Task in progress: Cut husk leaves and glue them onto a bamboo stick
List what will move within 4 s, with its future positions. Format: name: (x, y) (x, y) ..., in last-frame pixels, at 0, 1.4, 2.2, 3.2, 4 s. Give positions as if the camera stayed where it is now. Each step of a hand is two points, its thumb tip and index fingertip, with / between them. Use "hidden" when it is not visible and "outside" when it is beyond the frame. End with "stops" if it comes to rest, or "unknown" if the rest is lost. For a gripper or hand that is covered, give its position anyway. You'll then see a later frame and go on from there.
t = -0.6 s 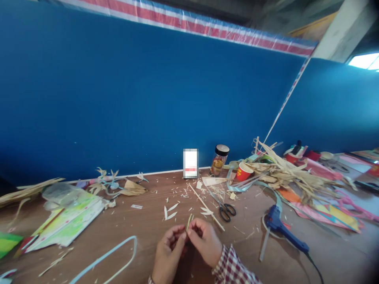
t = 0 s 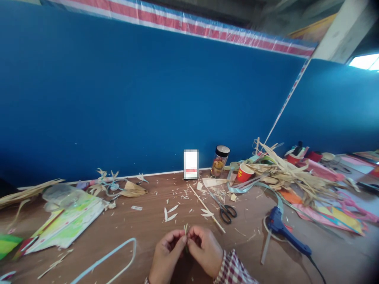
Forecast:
thin pale husk strips: (186, 233) (189, 240) (188, 239) (190, 242) (189, 234)
left hand: (186, 237)/(186, 234) (189, 239)/(190, 242) (187, 236)/(187, 237) (188, 238)/(188, 243) (190, 239)/(190, 242)
right hand: (187, 238)/(188, 245) (189, 232)/(189, 238) (189, 244)/(189, 237) (192, 237)/(193, 241) (192, 231)/(193, 236)

